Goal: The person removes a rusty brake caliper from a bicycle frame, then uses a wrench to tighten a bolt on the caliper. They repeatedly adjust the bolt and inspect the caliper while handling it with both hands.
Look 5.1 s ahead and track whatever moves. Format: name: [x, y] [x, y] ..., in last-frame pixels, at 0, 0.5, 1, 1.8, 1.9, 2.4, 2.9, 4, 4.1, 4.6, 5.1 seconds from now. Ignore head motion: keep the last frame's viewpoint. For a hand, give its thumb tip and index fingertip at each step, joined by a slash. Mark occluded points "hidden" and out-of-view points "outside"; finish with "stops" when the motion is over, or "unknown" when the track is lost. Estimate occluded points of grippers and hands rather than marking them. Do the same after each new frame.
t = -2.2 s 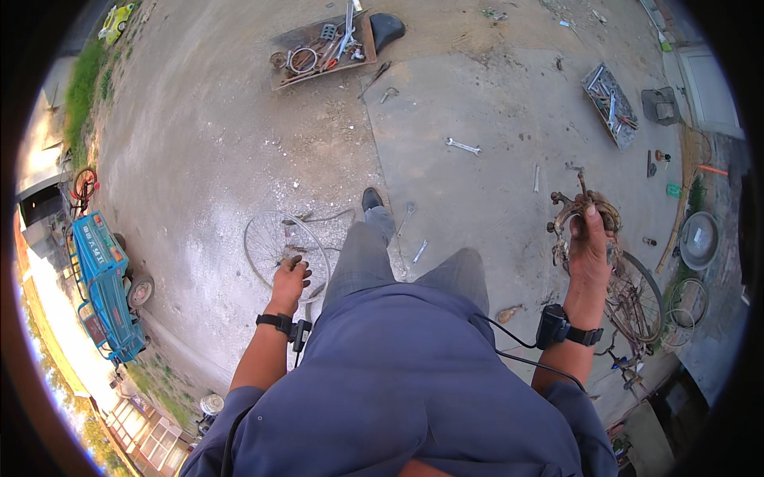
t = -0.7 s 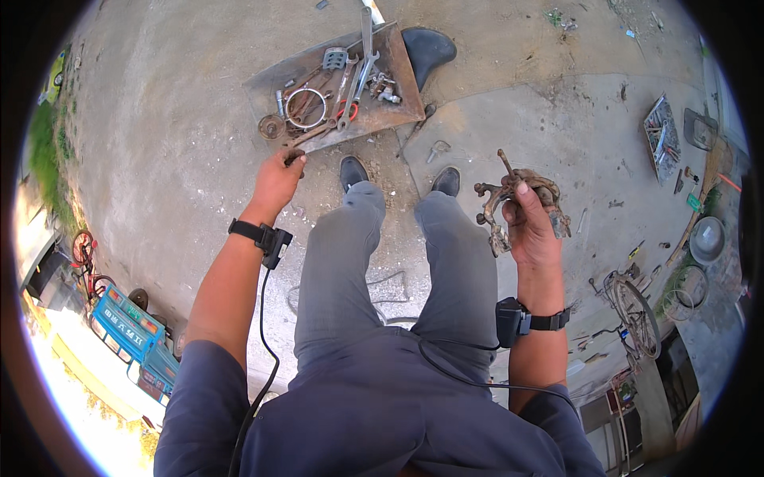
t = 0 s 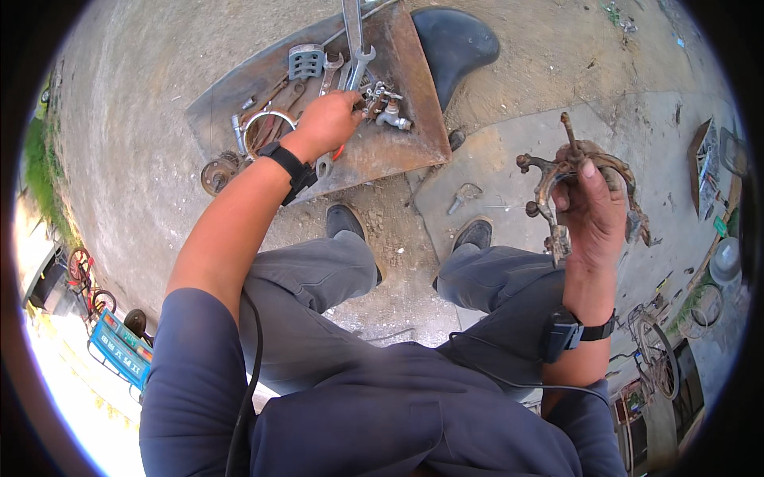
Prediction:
rusty brake caliper: [580, 167] [592, 162] [590, 161] [596, 167] [596, 167] [591, 162] [586, 162] [579, 152] stops
left hand: [361, 114]/[357, 105] [376, 115]/[387, 98] [368, 96]/[364, 86] [375, 94]/[374, 84] [375, 93]/[371, 83] [378, 91]/[364, 89] [379, 93]/[364, 90] [373, 97]/[365, 87] [374, 100]/[365, 89] [375, 102]/[364, 93] [363, 103]/[359, 89]
right hand: [588, 163]/[573, 145] [603, 161]/[582, 136] [600, 156]/[581, 130] [609, 163]/[590, 133] [610, 164]/[591, 136] [603, 161]/[585, 135] [598, 159]/[584, 132] [589, 146]/[577, 120] [591, 150]/[577, 122] stops

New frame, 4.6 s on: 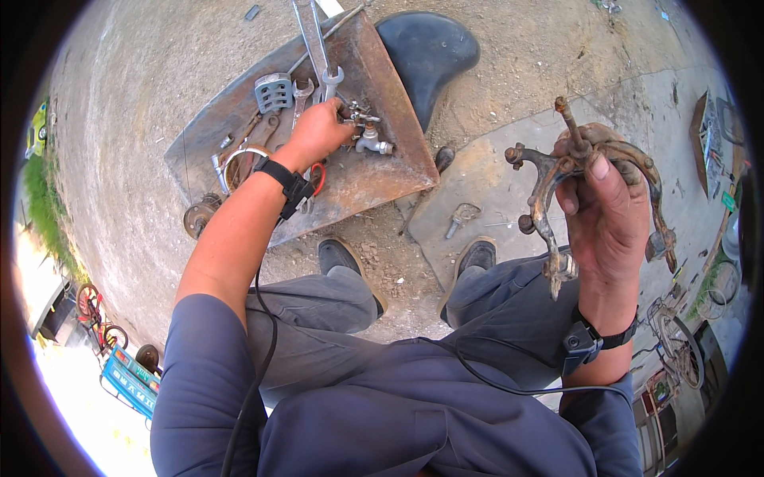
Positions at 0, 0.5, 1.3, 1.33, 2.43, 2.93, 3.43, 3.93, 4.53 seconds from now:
rusty brake caliper: [584, 160] [586, 162] [583, 160] [584, 160] [509, 130] [478, 146] [466, 157] [451, 173] [439, 185]
small silver nut: hidden hidden hidden hidden [302, 112] [301, 127] [346, 147] [355, 149] [356, 157]
left hand: [353, 128]/[341, 119] [341, 130]/[335, 115] [342, 129]/[334, 119] [343, 128]/[334, 119] [293, 119]/[306, 104] [294, 134]/[311, 124] [338, 156]/[351, 142] [350, 163]/[360, 146] [349, 163]/[362, 159]
right hand: [599, 160]/[575, 124] [603, 160]/[581, 122] [600, 157]/[577, 120] [600, 157]/[577, 120] [493, 122]/[496, 85] [457, 140]/[457, 107] [446, 155]/[446, 122] [439, 175]/[436, 139] [441, 179]/[427, 150]

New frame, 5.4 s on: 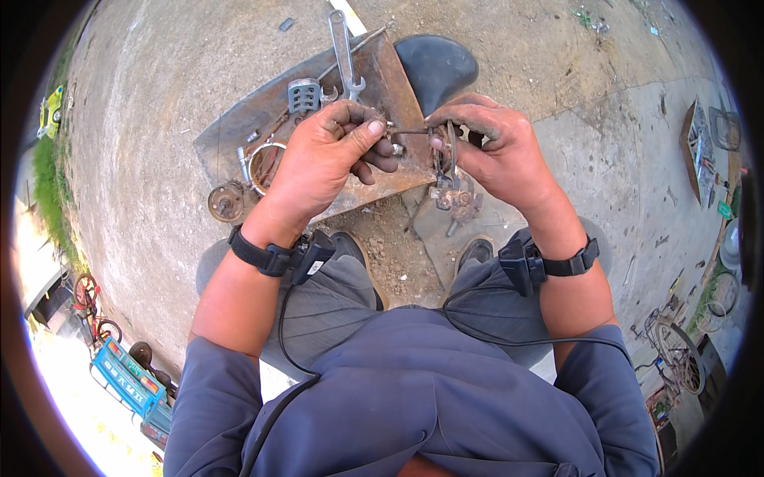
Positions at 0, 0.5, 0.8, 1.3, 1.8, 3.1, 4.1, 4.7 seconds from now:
left hand: [379, 124]/[382, 122] [384, 128]/[384, 117] [378, 125]/[385, 120] [377, 137]/[380, 118] [375, 133]/[379, 125] [379, 142]/[378, 139] [380, 132]/[378, 152] [381, 138]/[375, 139]
right hand: [441, 144]/[437, 123] [444, 141]/[438, 118] [442, 141]/[439, 118] [430, 135]/[427, 126] [426, 132]/[424, 128] [432, 140]/[428, 140] [437, 145]/[429, 121] [431, 135]/[426, 134]

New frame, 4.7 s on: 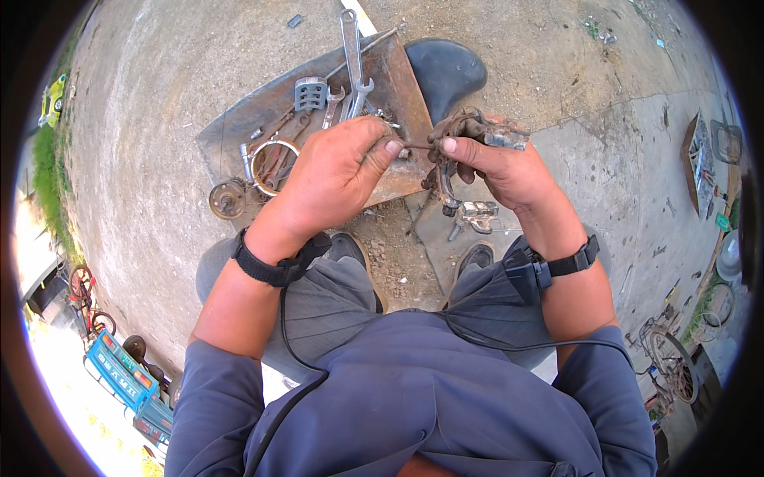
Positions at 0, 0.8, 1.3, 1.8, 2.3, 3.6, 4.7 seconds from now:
rusty brake caliper: [454, 145] [485, 133] [491, 218] [481, 261] [547, 341] [573, 309] [562, 301]
small silver nut: hidden [447, 97] [453, 177] [446, 223] [520, 305] [559, 294] [544, 269]
left hand: [394, 143]/[387, 144] [302, 113]/[335, 131] [365, 215]/[357, 189] [376, 243]/[367, 222] [376, 296]/[370, 280] [371, 122]/[352, 124] [400, 147]/[397, 146]
right hand: [444, 142]/[438, 140] [494, 124]/[474, 127] [494, 209]/[481, 203] [484, 252]/[474, 249] [553, 334]/[540, 325] [584, 306]/[572, 301] [573, 299]/[555, 284]

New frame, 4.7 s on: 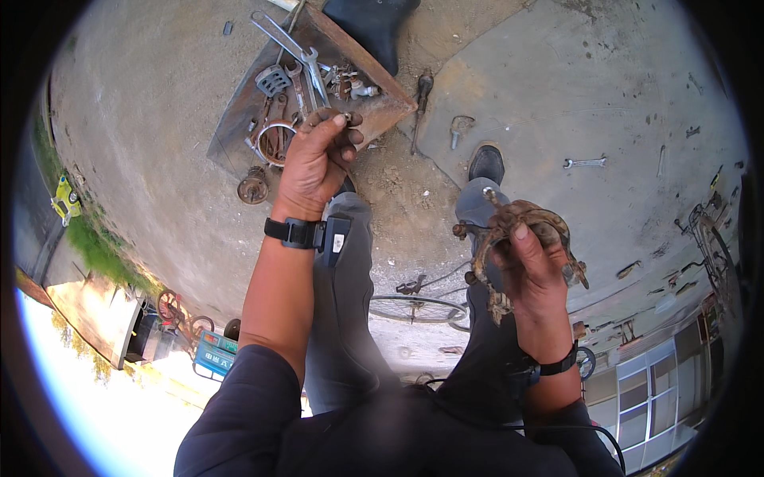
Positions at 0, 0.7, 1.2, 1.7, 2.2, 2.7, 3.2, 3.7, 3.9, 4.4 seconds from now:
rusty brake caliper: [513, 223] [370, 453] outside outside outside outside outside outside outside outside
small silver nut: [488, 193] [293, 414] [268, 467] outside outside outside outside outside outside outside
small silver nut: [347, 117] [244, 415] [251, 476] outside outside outside outside outside outside outside
left hand: [336, 119]/[337, 116] [230, 419]/[237, 399] outside/[246, 465] outside outside outside outside outside outside outside
right hand: [519, 224]/[510, 204] [356, 466]/[368, 425] outside outside outside outside outside outside outside outside

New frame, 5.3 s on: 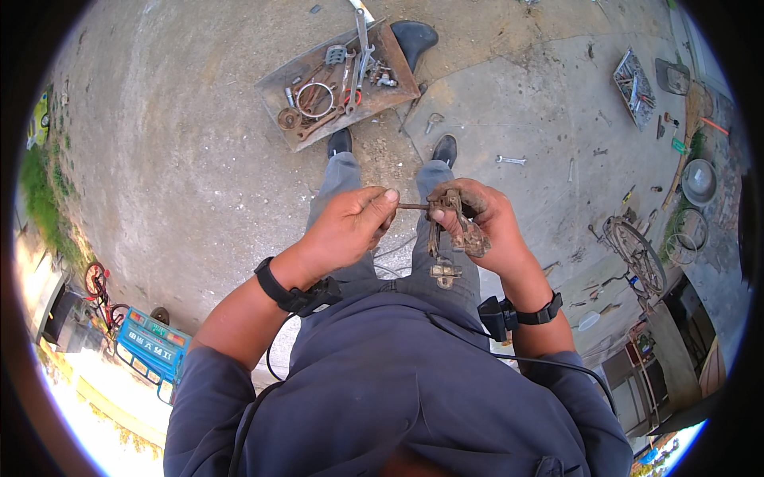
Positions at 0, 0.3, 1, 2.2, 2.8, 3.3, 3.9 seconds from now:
rusty brake caliper: [445, 215] [448, 211] [456, 211] [456, 221] [452, 239] [461, 234] [464, 224]
left hand: [393, 195]/[388, 221] [403, 202]/[393, 203] [363, 139]/[362, 127] [390, 206]/[393, 188] [391, 204]/[396, 204] [398, 217]/[400, 204] [403, 203]/[402, 195]
right hand: [432, 215]/[434, 200] [438, 210]/[439, 198] [447, 208]/[449, 195] [447, 220]/[449, 197] [457, 235]/[457, 213] [449, 227]/[453, 207] [454, 221]/[452, 202]

